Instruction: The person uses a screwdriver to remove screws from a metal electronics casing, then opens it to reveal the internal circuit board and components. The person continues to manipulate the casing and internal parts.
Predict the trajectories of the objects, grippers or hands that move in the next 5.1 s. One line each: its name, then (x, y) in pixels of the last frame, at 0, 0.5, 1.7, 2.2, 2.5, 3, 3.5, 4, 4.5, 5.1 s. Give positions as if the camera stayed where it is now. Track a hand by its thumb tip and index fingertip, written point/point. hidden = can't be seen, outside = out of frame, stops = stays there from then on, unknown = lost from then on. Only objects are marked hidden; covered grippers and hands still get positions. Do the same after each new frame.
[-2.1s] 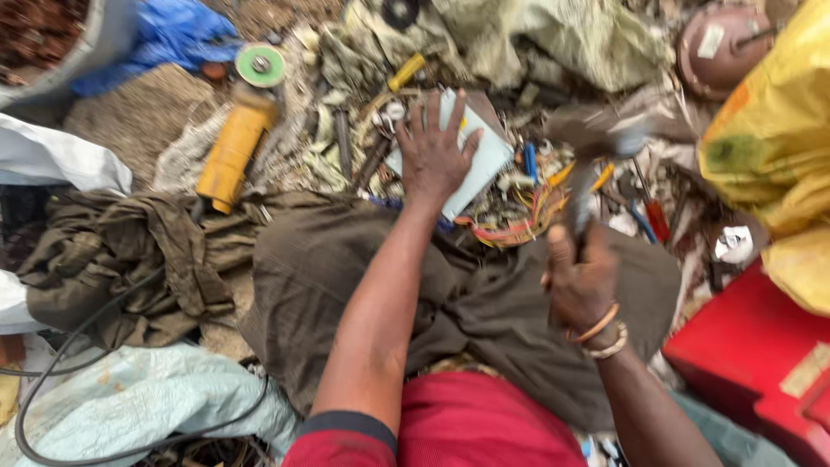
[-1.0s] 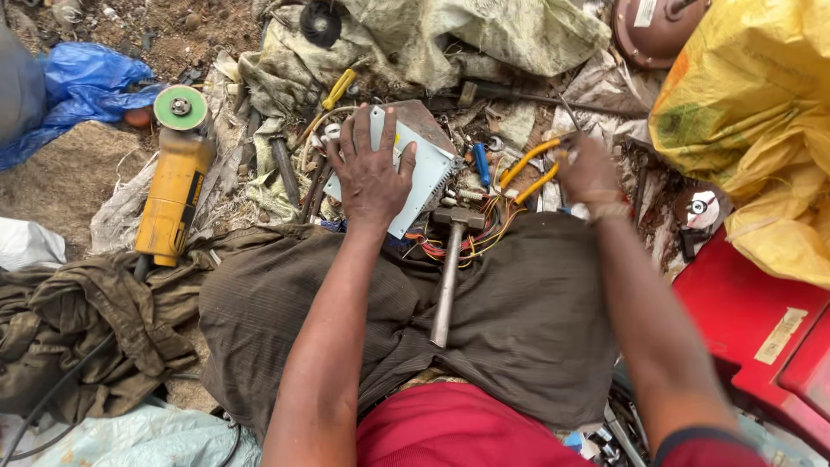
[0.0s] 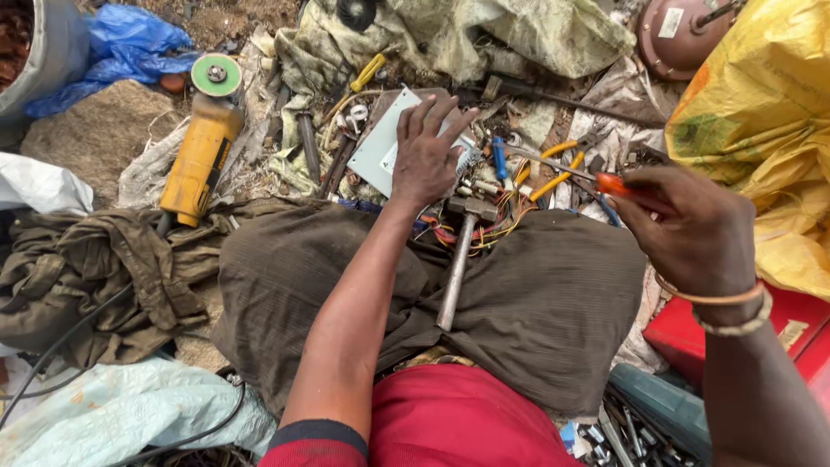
red-handled screwdriver: (603, 183) (537, 131) (545, 53) (548, 82) (536, 96) (544, 112) (546, 139) (582, 150) (616, 201) (620, 197)
left hand: (455, 147)/(471, 118) (472, 147)/(474, 145) (477, 144)/(476, 140) (454, 167)/(479, 141) (455, 168)/(481, 145) (458, 170)/(480, 146) (472, 179)/(483, 152) (475, 173)/(483, 124) (467, 190)/(484, 151) (469, 189)/(481, 144)
right hand: (611, 201)/(625, 181) (588, 121)/(613, 70) (593, 72)/(616, 14) (665, 20)/(591, 30) (645, 42)/(572, 56) (667, 69)/(587, 75) (697, 122)/(635, 144) (651, 135)/(633, 123) (637, 212)/(644, 211) (642, 204)/(653, 211)

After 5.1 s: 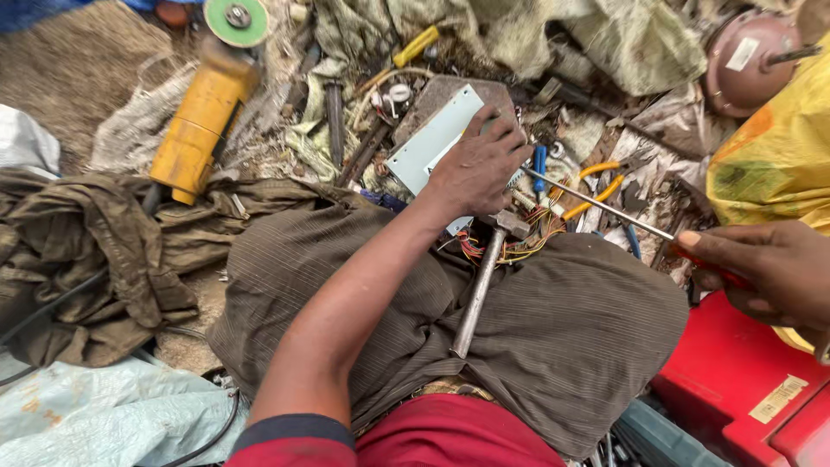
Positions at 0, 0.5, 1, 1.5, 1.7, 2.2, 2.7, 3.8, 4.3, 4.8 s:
red-handled screwdriver: (674, 240) (670, 213) (673, 188) (679, 241) stops
power supply unit with circuit board and wires: (458, 160) (458, 160) (457, 165) (457, 160) (471, 160) (497, 184) (508, 173) (491, 203) (486, 210) (478, 183)
gray metal casing cover: (454, 153) (454, 153) (454, 157) (456, 153) (488, 151) (518, 198) (503, 229) (515, 216) (521, 218) (513, 201)
left hand: (499, 195)/(522, 149) (500, 189)/(517, 141) (511, 158)/(518, 107) (405, 124)/(395, 119) (416, 126)/(412, 117) (465, 209)/(451, 160) (469, 198)/(455, 167) (464, 200)/(449, 137) (457, 208)/(444, 147) (477, 199)/(445, 111)
right hand: (689, 247)/(692, 254) (678, 226)/(688, 217) (674, 214)/(693, 199) (431, 226)/(452, 206) (455, 211)/(465, 207) (504, 222)/(502, 208) (546, 183)/(507, 170) (490, 234)/(517, 185) (499, 240)/(515, 207) (491, 221)/(498, 186)

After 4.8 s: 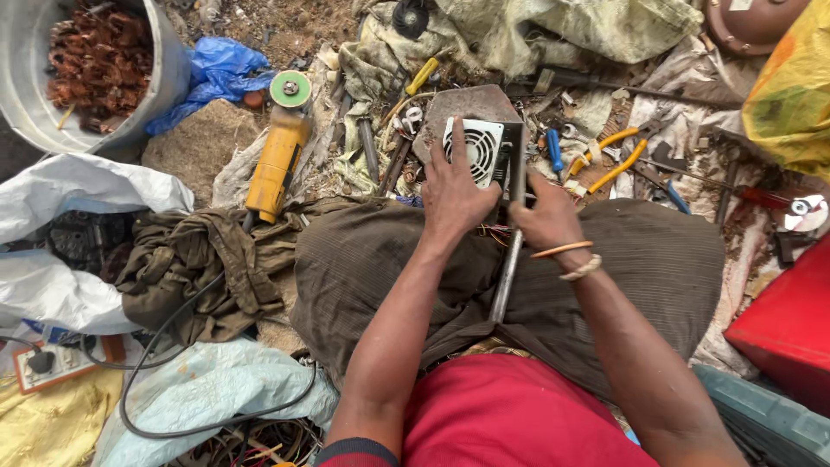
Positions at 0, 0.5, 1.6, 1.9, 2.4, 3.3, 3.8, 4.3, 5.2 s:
metal hammer: (514, 253) (514, 253) (514, 253) (514, 253) (507, 248) (592, 160) (564, 149) (573, 203) (654, 156)
power supply unit with circuit board and wires: (475, 162) (445, 167) (433, 158) (436, 163) (443, 150) (462, 144) (458, 152) (456, 149) (436, 130)
gray metal casing cover: (517, 175) (547, 165) outside hidden hidden hidden hidden hidden hidden
left hand: (496, 186)/(452, 118) (429, 162)/(401, 122) (415, 142)/(397, 131) (420, 147)/(405, 130) (423, 148)/(394, 115) (449, 122)/(414, 106) (435, 130)/(406, 116) (419, 130)/(392, 121) (417, 139)/(386, 127)
right hand: (515, 204)/(518, 173) (572, 169)/(579, 156) outside (705, 186)/(686, 184) (492, 239)/(509, 195) (571, 219)/(618, 161) (555, 205)/(584, 159) (557, 224)/(567, 203) (658, 171)/(678, 162)

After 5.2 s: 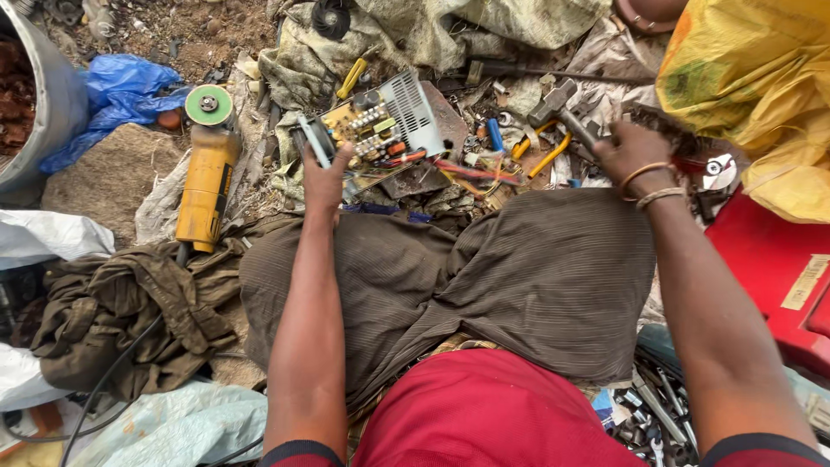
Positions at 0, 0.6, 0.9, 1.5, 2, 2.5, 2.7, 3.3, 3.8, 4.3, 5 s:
metal hammer: (582, 135) (568, 121) stops
red-handled screwdriver: (680, 165) (680, 165) (680, 165) (680, 165) (680, 165) (658, 166) (673, 187) (528, 168) (482, 155) (477, 159) (495, 156)
power supply unit with circuit board and wires: (372, 131) (374, 133) (375, 132) (385, 129) (375, 129) (387, 129) (394, 126) (411, 123) (417, 125) (421, 123) (439, 127)
left hand: (354, 143)/(321, 133) (319, 136)/(312, 132) (323, 135)/(311, 139) (349, 142)/(331, 130) (359, 151)/(341, 149) (369, 158)/(332, 137) (376, 159)/(331, 136) (420, 156)/(460, 150) (426, 161)/(468, 153) (438, 162)/(471, 154) (408, 114)/(365, 87)
right hand: (588, 148)/(605, 138) (524, 158)/(551, 151) (535, 156)/(546, 146) (578, 259)/(584, 256) (648, 186)/(680, 155) (642, 177)/(659, 176) (655, 189)/(671, 185) (557, 183)/(560, 159) (511, 165)/(517, 148) (513, 169)/(507, 154) (543, 161)/(524, 140)

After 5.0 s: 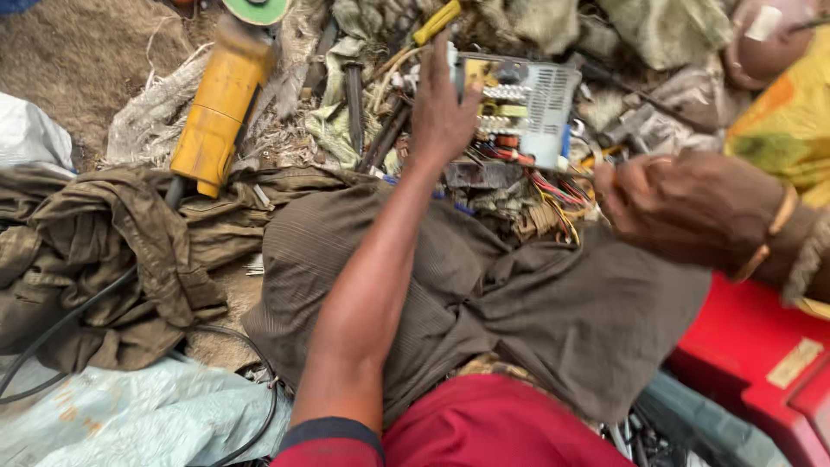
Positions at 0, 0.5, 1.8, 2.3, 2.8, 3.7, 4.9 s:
red-handled screwdriver: (599, 178) (607, 187) (613, 189) (618, 213) (616, 210) (591, 187) (633, 228)
power supply unit with circuit board and wires: (506, 110) (512, 115) (507, 117) (502, 114) (498, 114) (502, 113) (472, 93)
left hand: (476, 83)/(436, 33) (477, 98)/(442, 51) (555, 184)/(579, 175) (541, 177)/(548, 169) (533, 175)/(543, 167) (525, 174)/(517, 149) (485, 146)/(475, 148)
right hand: (638, 196)/(620, 164) (645, 203)/(653, 181) (625, 185)/(632, 185) (625, 216)/(621, 199) (611, 209)/(636, 181) (550, 168)/(562, 158) (575, 205)/(586, 200)

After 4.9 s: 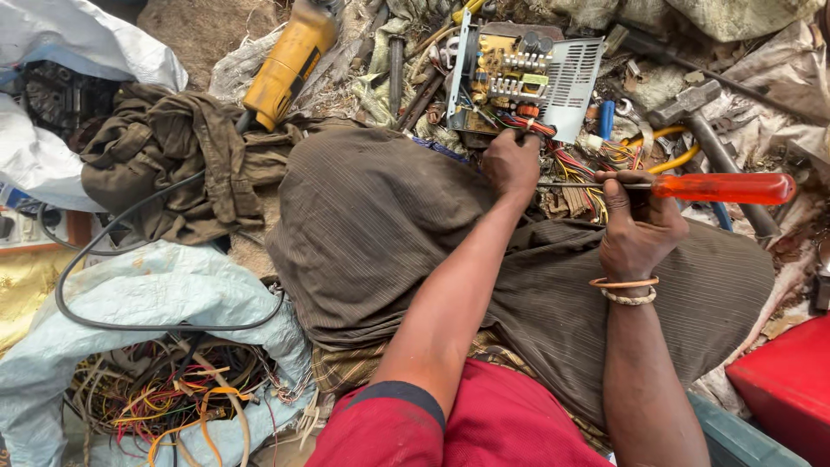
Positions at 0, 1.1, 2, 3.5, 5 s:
red-handled screwdriver: (655, 187) (668, 185) (624, 146) (463, 93) (627, 134)
power supply unit with circuit board and wires: (521, 83) (521, 83) (544, 87) (549, 85) (562, 89)
left hand: (533, 136)/(525, 139) (536, 142)/(530, 137) (489, 99)/(480, 74) (512, 156)/(516, 139) (509, 128)/(525, 95)
right hand: (610, 181)/(622, 175) (622, 179)/(635, 171) (627, 129)/(692, 106) (512, 78)/(511, 124) (633, 139)/(647, 135)

